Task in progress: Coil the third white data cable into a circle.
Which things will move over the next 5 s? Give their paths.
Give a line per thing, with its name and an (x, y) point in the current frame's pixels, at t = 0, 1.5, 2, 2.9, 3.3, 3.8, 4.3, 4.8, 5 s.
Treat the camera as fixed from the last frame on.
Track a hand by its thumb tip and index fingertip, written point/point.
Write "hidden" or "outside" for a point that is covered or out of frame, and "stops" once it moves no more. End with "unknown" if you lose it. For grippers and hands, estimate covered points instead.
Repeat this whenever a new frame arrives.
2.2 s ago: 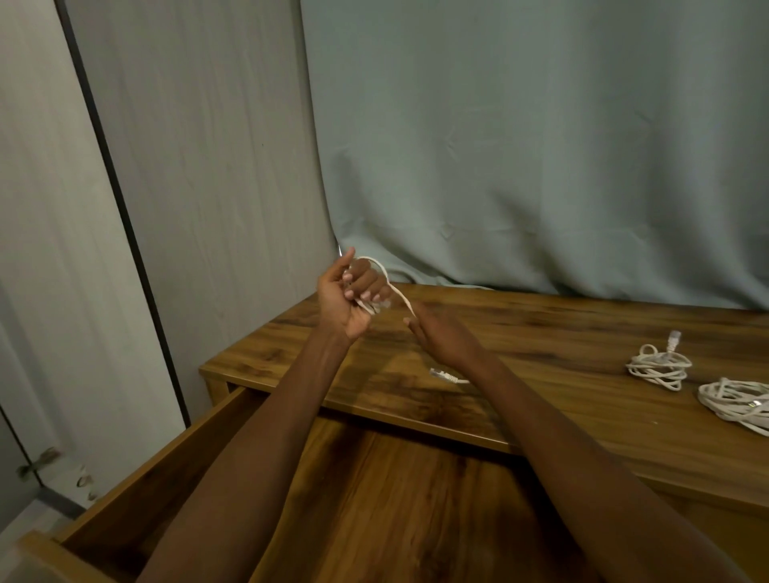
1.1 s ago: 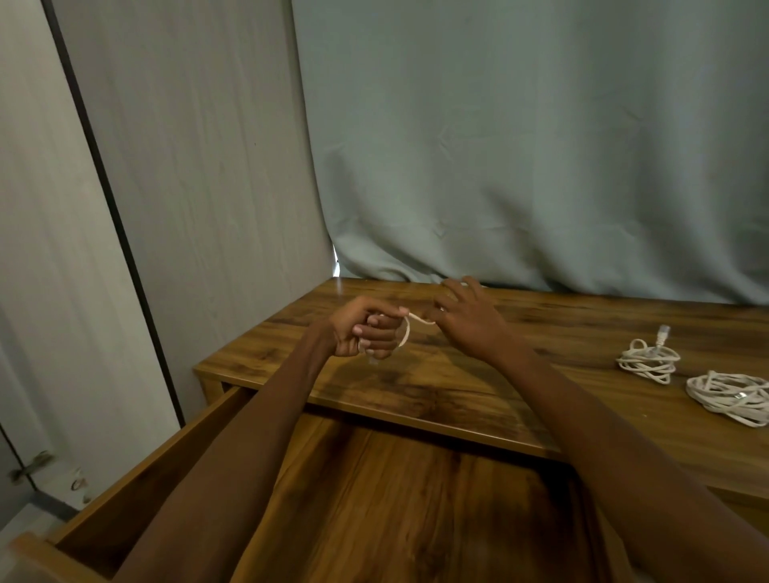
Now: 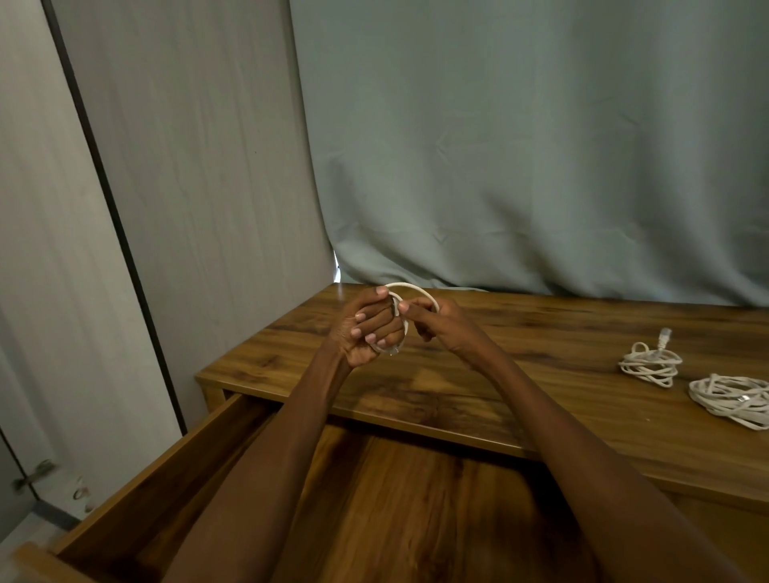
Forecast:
coiled white data cable: (399, 313) (414, 322) (424, 323) (435, 338) (435, 328) (429, 331) (430, 325) (434, 324) (438, 325)
left hand: (405, 299)/(373, 323) (382, 276)/(431, 311) (423, 304)/(424, 304) (431, 321)/(426, 307) (430, 311)/(432, 295) (425, 315)/(435, 301) (417, 313)/(423, 292) (423, 304)/(438, 299) (429, 307)/(439, 300)
right hand: (398, 303)/(403, 322) (426, 307)/(427, 321) (431, 306)/(434, 323) (465, 288)/(457, 286) (448, 307)/(443, 307) (452, 316)/(442, 307) (444, 308)/(433, 311) (437, 311)/(438, 288) (443, 308)/(443, 299)

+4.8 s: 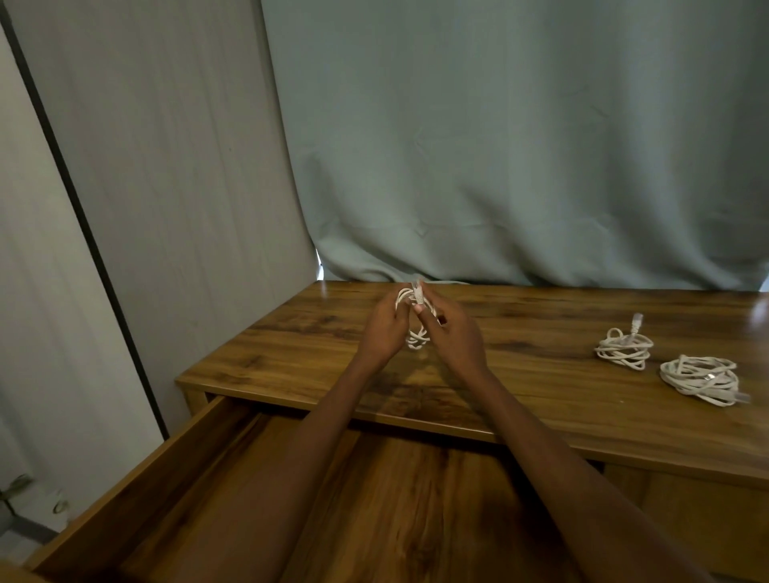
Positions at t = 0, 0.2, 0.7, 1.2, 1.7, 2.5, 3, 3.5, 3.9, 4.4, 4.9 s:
coiled white data cable: (416, 317) (420, 319) (431, 328) (431, 321) (421, 319) (423, 315) (443, 311) (437, 306) (430, 309) (426, 314) (436, 320)
left hand: (404, 298)/(418, 293) (410, 301)/(419, 293) (428, 318)/(428, 308) (428, 311)/(433, 287) (417, 303)/(426, 291) (412, 300)/(421, 295) (434, 297)/(444, 291) (429, 287)/(435, 286) (427, 294)/(435, 288) (421, 299)/(427, 292) (432, 301)/(441, 304)
right hand: (418, 305)/(418, 282) (424, 301)/(423, 293) (465, 269)/(462, 267) (459, 287)/(447, 285) (433, 304)/(428, 297) (444, 290)/(444, 297) (480, 282)/(469, 283) (453, 286)/(440, 296) (441, 305)/(437, 295) (421, 316)/(425, 290) (445, 304)/(453, 299)

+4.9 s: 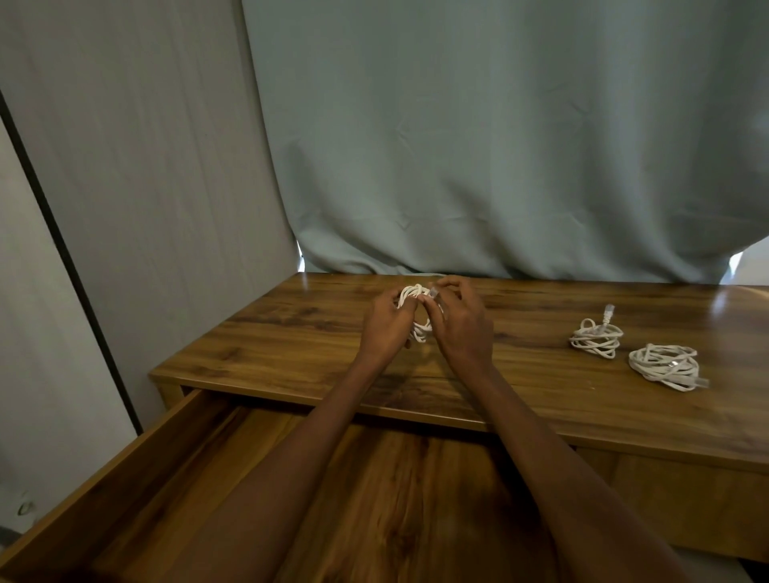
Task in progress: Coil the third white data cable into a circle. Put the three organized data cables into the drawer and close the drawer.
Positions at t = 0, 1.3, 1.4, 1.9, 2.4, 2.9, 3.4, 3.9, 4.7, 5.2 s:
coiled white data cable: (417, 311) (440, 331) (441, 333) (448, 329) (443, 329) (489, 334) (517, 342) (550, 357) (435, 395) (373, 516)
coiled white data cable: (666, 365) (666, 365) (666, 365) (666, 365) (666, 365) (666, 365) (666, 365) (669, 364) (514, 377) (445, 507)
left hand: (413, 292)/(423, 295) (432, 319)/(434, 306) (433, 320)/(434, 307) (440, 315)/(439, 308) (434, 314)/(434, 306) (465, 325)/(469, 319) (494, 332)/(497, 335) (513, 348)/(519, 342) (415, 375)/(424, 365) (360, 481)/(368, 474)
right hand: (426, 295)/(434, 290) (457, 294)/(438, 318) (451, 299)/(438, 320) (466, 284)/(466, 298) (442, 313)/(458, 294) (488, 330)/(484, 307) (541, 338)/(539, 308) (639, 375)/(677, 339) (513, 384)/(502, 358) (454, 537)/(442, 466)

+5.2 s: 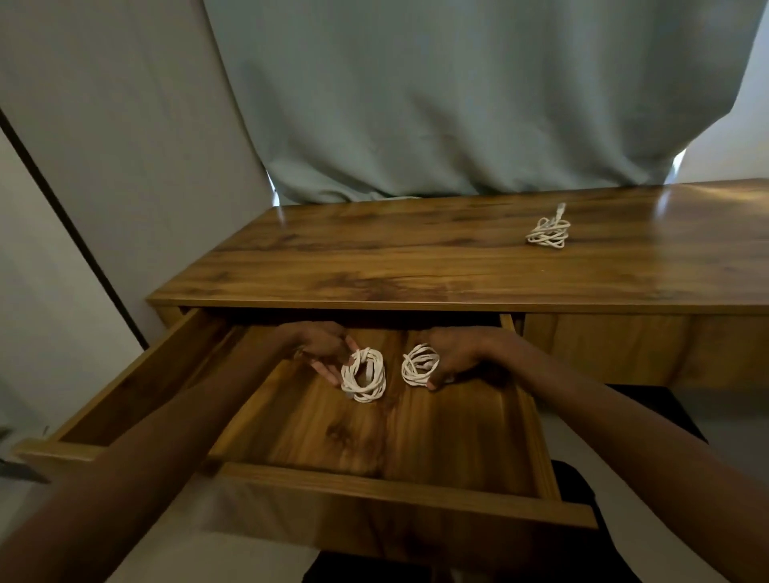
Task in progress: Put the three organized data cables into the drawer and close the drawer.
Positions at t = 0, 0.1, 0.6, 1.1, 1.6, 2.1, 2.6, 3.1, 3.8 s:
coiled white data cable: (363, 374) (374, 368) (381, 368) (381, 368) (381, 368) (381, 368) (381, 368) (381, 368) hidden
coiled white data cable: (549, 232) (549, 232) (549, 232) (540, 233) (447, 263) (411, 411) (413, 422) (413, 422) hidden
wooden desk drawer: (306, 415) (306, 415) (306, 415) (306, 415) (306, 415) (306, 415) (306, 415) (311, 383) (333, 342)
left hand: (351, 362)/(358, 358) (358, 361)/(365, 359) (378, 288)/(379, 296) (444, 242)/(442, 240) (394, 239)/(394, 242) (375, 317)/(379, 312) (360, 388)/(353, 348) (378, 370)/(354, 327) (387, 322)/(363, 288)
right hand: (430, 390)/(419, 346) (429, 389)/(419, 344) (470, 265)/(468, 255) (524, 246)/(542, 234) (459, 291)/(453, 280) (437, 421)/(418, 410) (418, 473)/(429, 388) (406, 440)/(449, 348) (422, 318)/(453, 267)

